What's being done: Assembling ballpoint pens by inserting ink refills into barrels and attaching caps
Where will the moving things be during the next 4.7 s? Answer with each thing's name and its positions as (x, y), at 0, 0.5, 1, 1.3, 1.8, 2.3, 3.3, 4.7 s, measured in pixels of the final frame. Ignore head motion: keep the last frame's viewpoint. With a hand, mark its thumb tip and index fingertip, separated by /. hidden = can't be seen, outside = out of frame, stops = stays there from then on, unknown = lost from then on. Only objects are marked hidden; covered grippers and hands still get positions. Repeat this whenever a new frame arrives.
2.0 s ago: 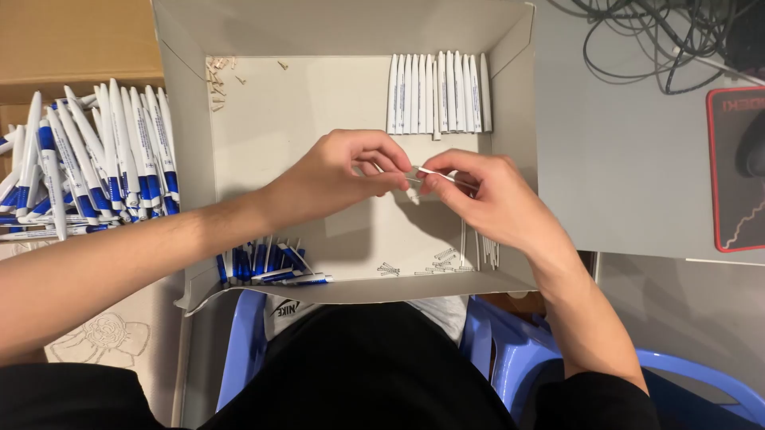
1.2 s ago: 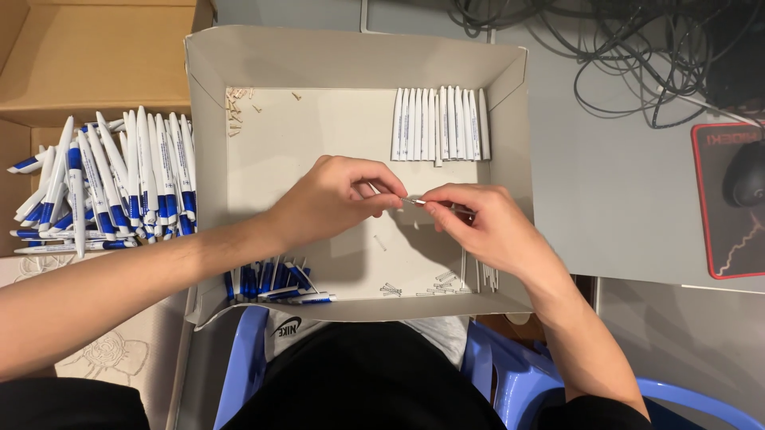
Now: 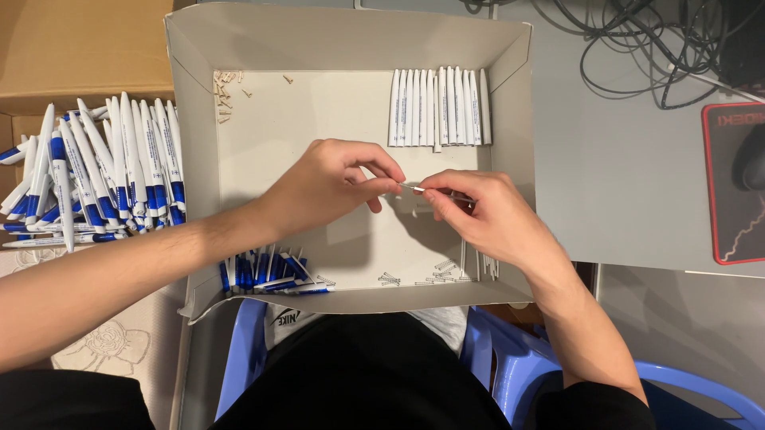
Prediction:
thin white ink refill: (438, 193) (438, 191) (436, 194) (438, 198) (442, 200) (444, 199) (382, 187) hidden
white pen barrel: (393, 107) (393, 107) (393, 107) (393, 107) (393, 107) (395, 128) (312, 212) (212, 177)
left hand: (390, 185)/(399, 187) (392, 185)/(401, 186) (392, 190)/(402, 191) (400, 209)/(418, 185) (370, 109)/(369, 124) (383, 109)/(379, 125) (336, 195)/(334, 192) (262, 170)/(259, 157)
right hand: (431, 195)/(415, 196) (432, 193)/(417, 192) (431, 198)/(415, 196) (431, 201)/(420, 197) (434, 204)/(428, 203) (435, 202)/(431, 203) (403, 190)/(393, 182) (328, 189)/(313, 187)

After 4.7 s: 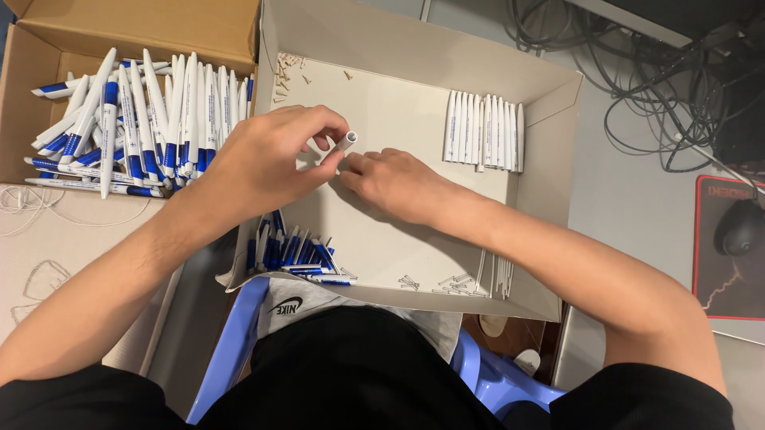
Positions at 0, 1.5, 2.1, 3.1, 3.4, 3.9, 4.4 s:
white pen barrel: (338, 148) (446, 177) (458, 177) (469, 180) (469, 182) (461, 181) (450, 184)
blue pen cap with white clip: (325, 257) (325, 257) (321, 248) (404, 161) (416, 163) stops
left hand: (335, 154)/(339, 141) (418, 182)/(403, 164) (304, 237)/(306, 230) (401, 174)/(414, 159) (411, 174)/(426, 163) (413, 175)/(423, 168) (414, 175)/(429, 168)
right hand: (369, 186)/(354, 181) (433, 163)/(426, 166) (453, 166)/(446, 154) (459, 169)/(452, 160) (456, 171)/(450, 162) (449, 170)/(451, 159) (443, 177)/(441, 166)

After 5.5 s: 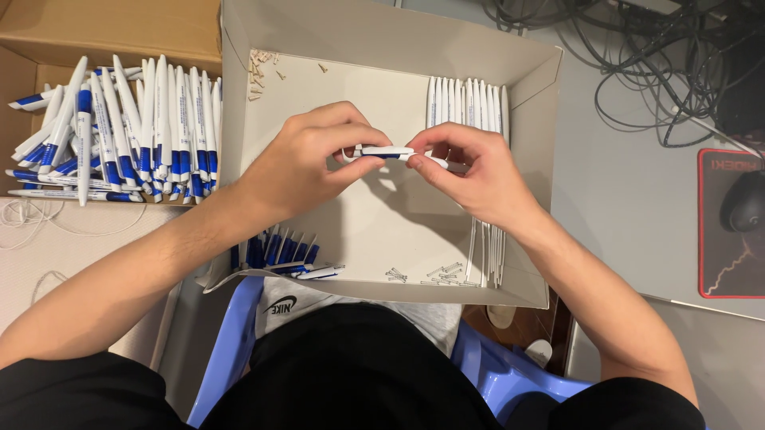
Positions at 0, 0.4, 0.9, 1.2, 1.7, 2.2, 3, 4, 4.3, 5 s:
white pen barrel: (430, 159) (419, 164) (436, 182) (441, 178) (441, 174) (439, 174) (434, 176) stops
blue pen cap with white clip: (378, 152) (360, 157) (379, 176) (385, 179) (383, 173) stops
left hand: (377, 157)/(389, 150) (379, 164)/(383, 156) (391, 178)/(400, 172) (386, 183)/(406, 169) (379, 177)/(392, 163) (378, 174)/(386, 159) (374, 177)/(386, 162) stops
right hand: (412, 157)/(408, 147) (412, 173)/(406, 156) (425, 198)/(411, 169) (436, 185)/(426, 176) (450, 179)/(441, 172) (454, 177)/(441, 172) (465, 170)/(448, 190) (460, 172)/(448, 200) (455, 179)/(444, 187) (446, 184)/(437, 173)

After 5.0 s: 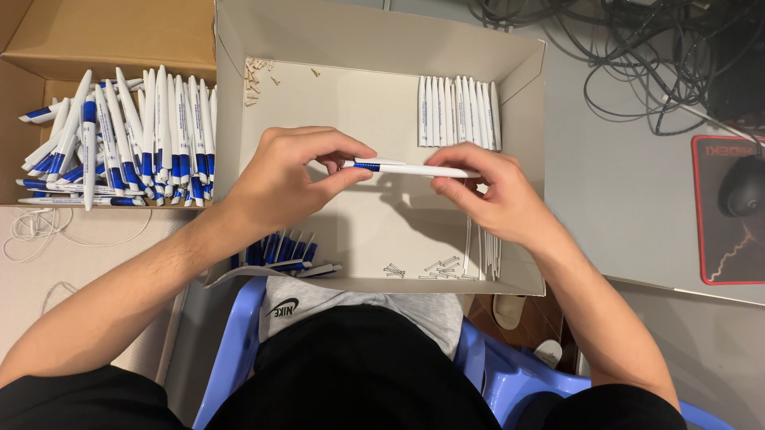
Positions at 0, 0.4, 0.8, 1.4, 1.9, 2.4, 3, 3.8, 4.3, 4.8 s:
white pen barrel: (426, 171) (414, 177) (396, 170) (163, 114) (191, 120) (197, 119) (210, 118) hidden hidden hidden
blue pen cap with white clip: (366, 165) (368, 174) (337, 157) (127, 150) (163, 158) (176, 161) (201, 167) hidden hidden hidden
left hand: (364, 171)/(375, 158) (365, 177)/(376, 168) (346, 170)/(353, 155) (133, 153)/(122, 151) (168, 160)/(153, 162) (190, 164)/(158, 172) (171, 151)/(158, 158) (300, 241)/(307, 226) (303, 244)/(304, 237) (371, 223)/(366, 227)
right hand: (434, 174)/(425, 164) (445, 175)/(432, 194) (439, 177)/(413, 181) (435, 257)/(445, 255) (447, 263)/(455, 263) (449, 266)/(455, 266) (454, 273)/(460, 268) (441, 252)/(441, 245) (443, 237)/(441, 231) (468, 230)/(483, 231)

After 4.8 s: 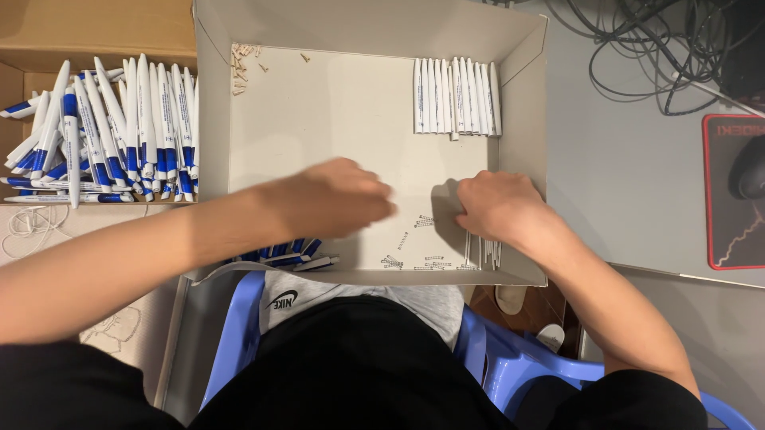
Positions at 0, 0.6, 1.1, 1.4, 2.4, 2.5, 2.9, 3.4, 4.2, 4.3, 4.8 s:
thin white ink refill: (467, 247) (458, 199) (414, 180) (412, 180) (421, 174) (425, 161) (450, 137) (452, 136) (435, 168) (434, 168) (448, 171)
small metal spring: (422, 222) (404, 192) (382, 156) (384, 164) (401, 159) (409, 145) hidden hidden (405, 155) (406, 158) hidden
white pen barrel: (418, 96) (418, 96) (418, 96) (418, 96) (418, 96) (418, 96) (418, 96) (414, 110) (379, 148) (382, 149) (382, 163)
left hand: (365, 211)/(360, 216) (399, 219)/(395, 233) (371, 160)/(379, 152) (377, 163)/(376, 159) (396, 167)/(416, 161) (395, 156)/(425, 121) (410, 117)/(411, 119) (408, 133)/(412, 128) (382, 158)/(385, 147) (385, 159)/(386, 150) (392, 169)/(398, 163)
right hand: (465, 217)/(481, 216) (462, 217)/(480, 224) (426, 191)/(423, 190) (427, 190)/(420, 190) (427, 176)/(418, 175) (429, 171)/(426, 167) (449, 147)/(448, 157) (452, 149)/(448, 154) (433, 167)/(426, 173) (434, 167)/(425, 172) (435, 172)/(423, 136)

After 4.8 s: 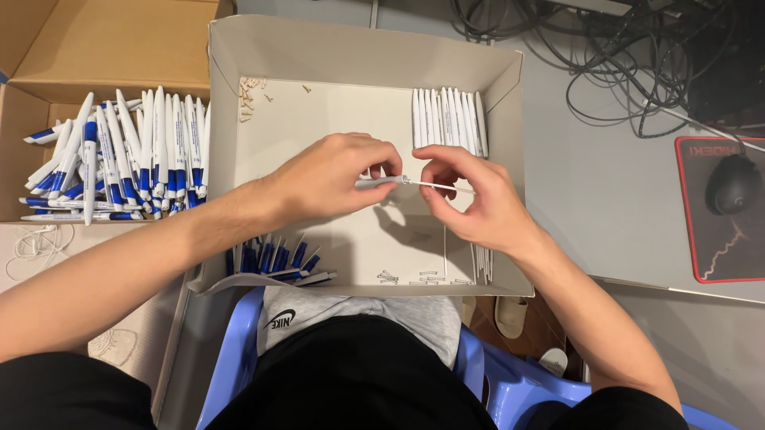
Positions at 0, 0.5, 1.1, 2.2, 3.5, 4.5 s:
white pen barrel: (378, 182) (411, 185) (414, 178) (426, 183) (450, 179) (462, 206)
blue pen cap with white clip: hidden hidden hidden (352, 192) (373, 167) (391, 188)
small beige plunger: (305, 87) (305, 87) (305, 87) (305, 87) (404, 182) (425, 186)
left hand: (386, 186)/(392, 181) (400, 196)/(406, 188) (360, 185)/(365, 168) (358, 201)/(361, 196) (398, 197)/(393, 182) (381, 206)/(434, 159)
right hand: (426, 188)/(413, 155) (412, 191)/(406, 157) (418, 193)/(411, 184) (423, 197)/(427, 196) (441, 180)/(428, 173) (430, 184)/(430, 181)

